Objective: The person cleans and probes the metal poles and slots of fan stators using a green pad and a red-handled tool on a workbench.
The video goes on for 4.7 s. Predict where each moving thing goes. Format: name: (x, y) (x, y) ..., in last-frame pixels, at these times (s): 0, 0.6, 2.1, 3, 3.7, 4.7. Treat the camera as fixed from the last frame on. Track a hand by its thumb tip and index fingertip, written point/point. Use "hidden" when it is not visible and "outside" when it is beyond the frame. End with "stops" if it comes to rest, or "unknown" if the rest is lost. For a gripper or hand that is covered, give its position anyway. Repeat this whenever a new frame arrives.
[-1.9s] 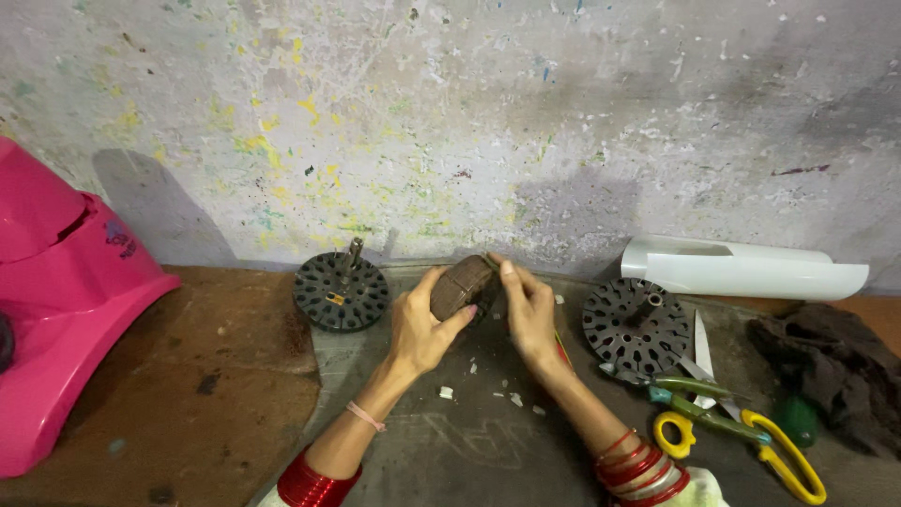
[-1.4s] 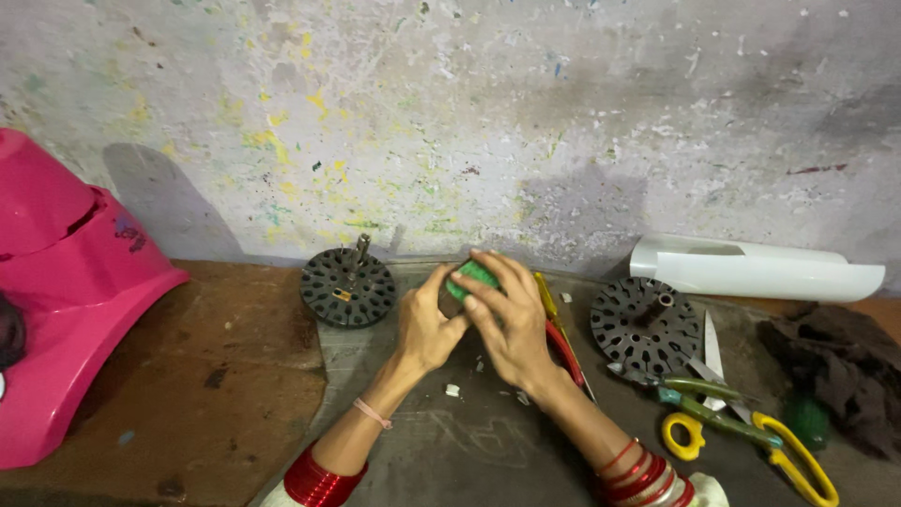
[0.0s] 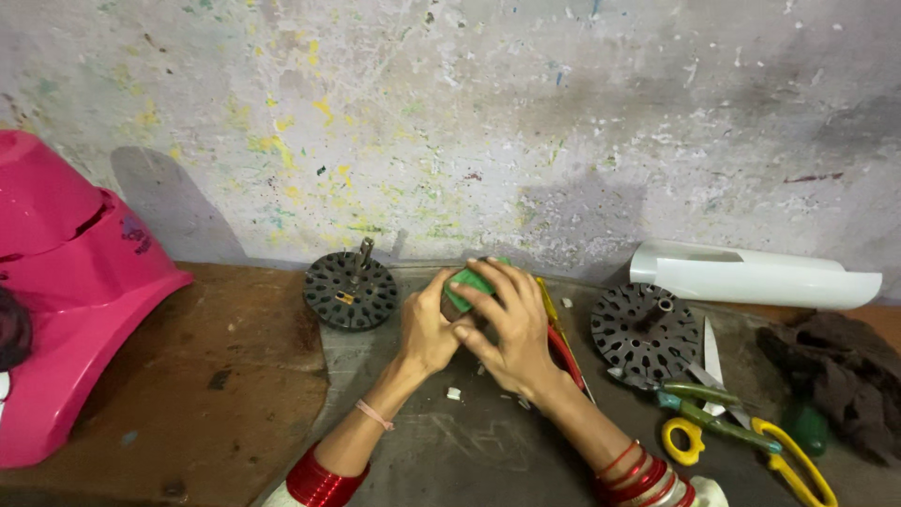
green abrasive pad: (472, 286) (472, 284) (471, 282) (474, 279) (469, 283) (502, 266)
right hand: (455, 331)/(460, 286) (456, 332)/(464, 285) (447, 349)/(452, 296) (450, 337)/(453, 289) (446, 341)/(452, 287) (502, 282)/(501, 261)

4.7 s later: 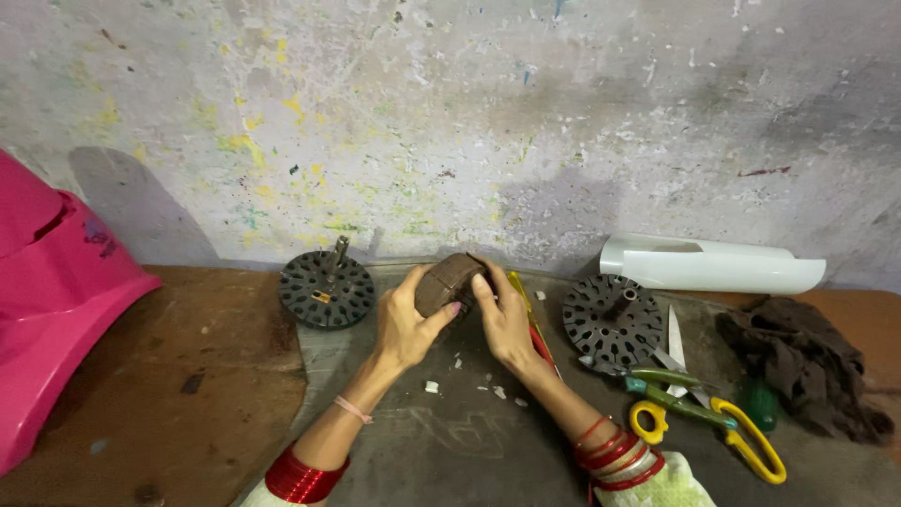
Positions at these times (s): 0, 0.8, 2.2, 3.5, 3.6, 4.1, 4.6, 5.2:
green abrasive pad: (477, 261) (475, 260) (478, 262) (448, 270) (467, 260) (446, 274) (474, 258) (473, 260)
right hand: (477, 276)/(477, 257) (471, 282)/(476, 254) (480, 270)/(488, 257) (434, 315)/(442, 275) (464, 284)/(468, 255) (421, 338)/(428, 288) (470, 281)/(477, 256) (473, 276)/(475, 256)

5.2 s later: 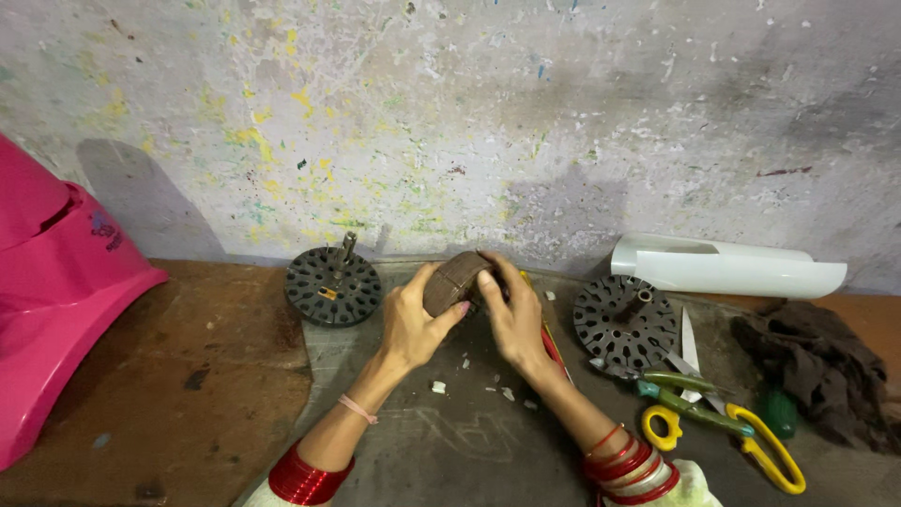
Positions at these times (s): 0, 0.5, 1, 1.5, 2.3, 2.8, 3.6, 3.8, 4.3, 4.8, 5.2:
green abrasive pad: (484, 258) (458, 275) (476, 261) (486, 256) (487, 258) (457, 271) (460, 263) (485, 260) (456, 268) (457, 272) (484, 257)
right hand: (484, 275)/(486, 254) (432, 332)/(434, 293) (469, 293)/(477, 255) (487, 272)/(489, 253) (493, 270)/(494, 259) (452, 307)/(454, 272) (459, 299)/(463, 262) (486, 271)/(493, 255) (447, 312)/(454, 269) (440, 321)/(453, 271) (492, 268)/(488, 254)

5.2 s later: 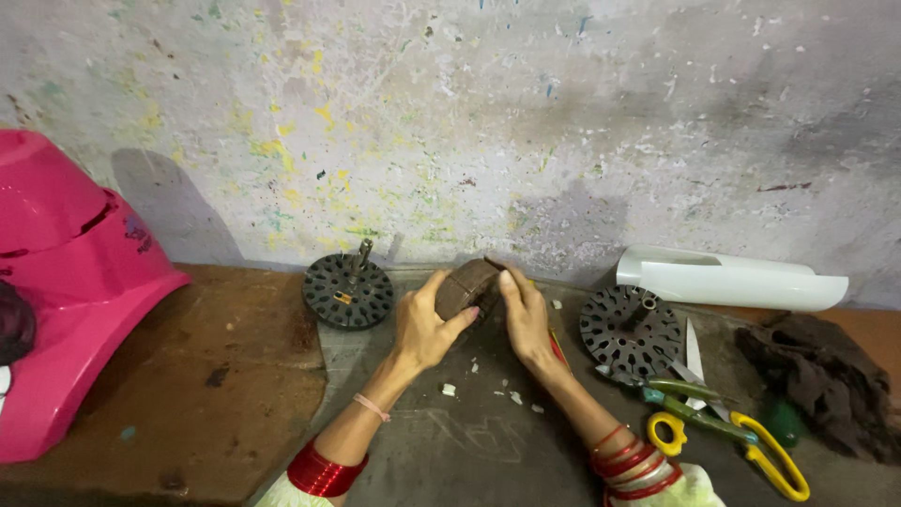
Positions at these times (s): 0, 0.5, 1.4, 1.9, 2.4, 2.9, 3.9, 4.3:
green abrasive pad: (494, 265) (467, 280) (487, 261) (460, 281) (466, 273) (472, 265) (498, 259) (454, 277)
right hand: (502, 274)/(497, 262) (449, 333)/(457, 280) (492, 286)/(491, 260) (443, 346)/(443, 292) (482, 294)/(487, 258) (470, 314)/(476, 262) (497, 290)/(503, 251) (471, 313)/(450, 274)

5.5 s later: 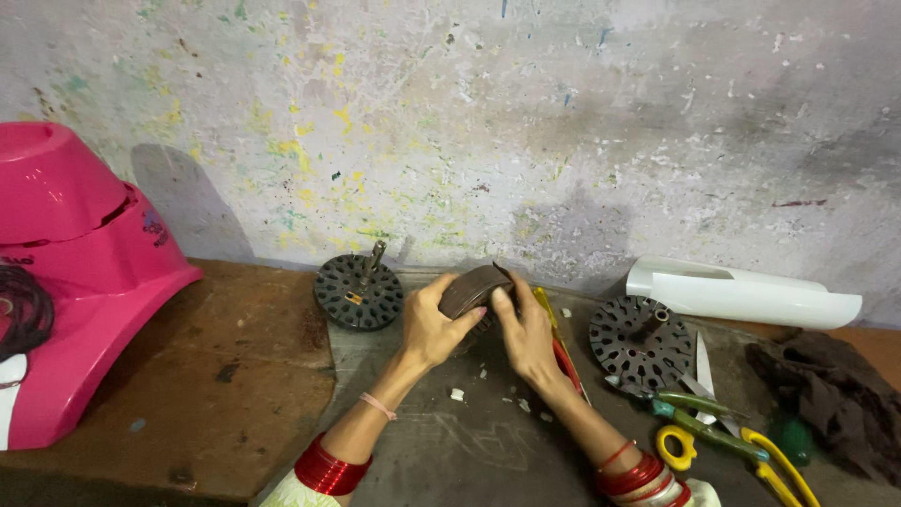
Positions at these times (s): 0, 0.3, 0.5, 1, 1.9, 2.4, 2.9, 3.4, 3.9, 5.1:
green abrasive pad: (503, 270) (470, 283) (497, 267) (467, 288) (489, 264) (476, 277) (475, 279) (500, 269) (508, 268) (509, 276)
left hand: (483, 309)/(470, 282) (474, 305)/(468, 288) (482, 309)/(470, 282) (477, 307)/(468, 284) (475, 304)/(455, 251) (473, 302)/(459, 279) (471, 304)/(458, 282) (472, 301)/(458, 280) (481, 292)/(470, 275) (439, 269)/(449, 282)
right hand: (497, 287)/(511, 267) (448, 351)/(454, 300) (502, 290)/(501, 264) (452, 349)/(454, 300) (495, 294)/(498, 263) (475, 323)/(481, 279) (468, 335)/(473, 285) (494, 296)/(498, 264) (524, 278)/(514, 267) (523, 282)/(511, 278)

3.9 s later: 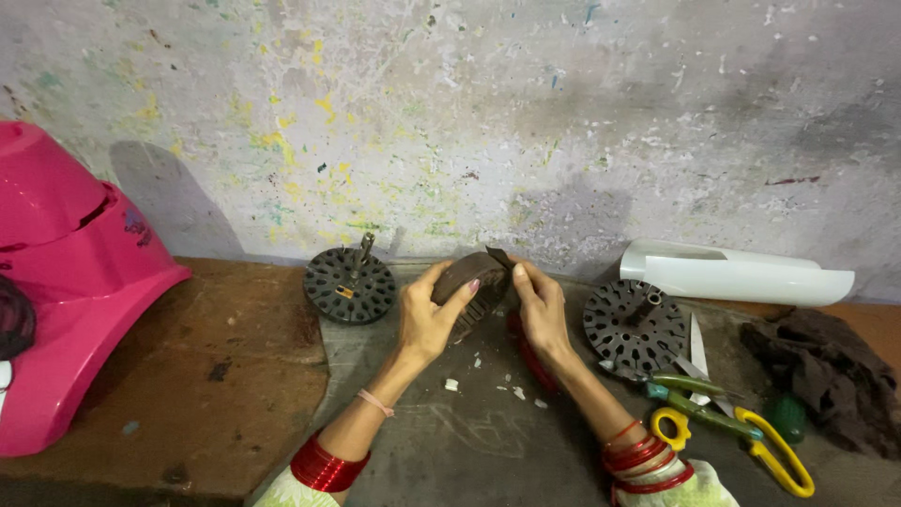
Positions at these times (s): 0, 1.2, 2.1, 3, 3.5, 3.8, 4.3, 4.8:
green abrasive pad: (500, 258) (502, 266) (481, 294) (477, 314) (490, 301) (484, 304) (478, 316) (463, 322)
left hand: (473, 283)/(461, 266) (431, 261)/(442, 274) (440, 265)/(428, 248) (442, 264)/(440, 252) stops
right hand: (517, 267)/(506, 257) (516, 271)/(505, 267) (493, 302)/(490, 292) (489, 314)/(481, 302) (493, 305)/(490, 295) (487, 307)/(485, 296) (481, 314)/(476, 304) (474, 324)/(466, 313)

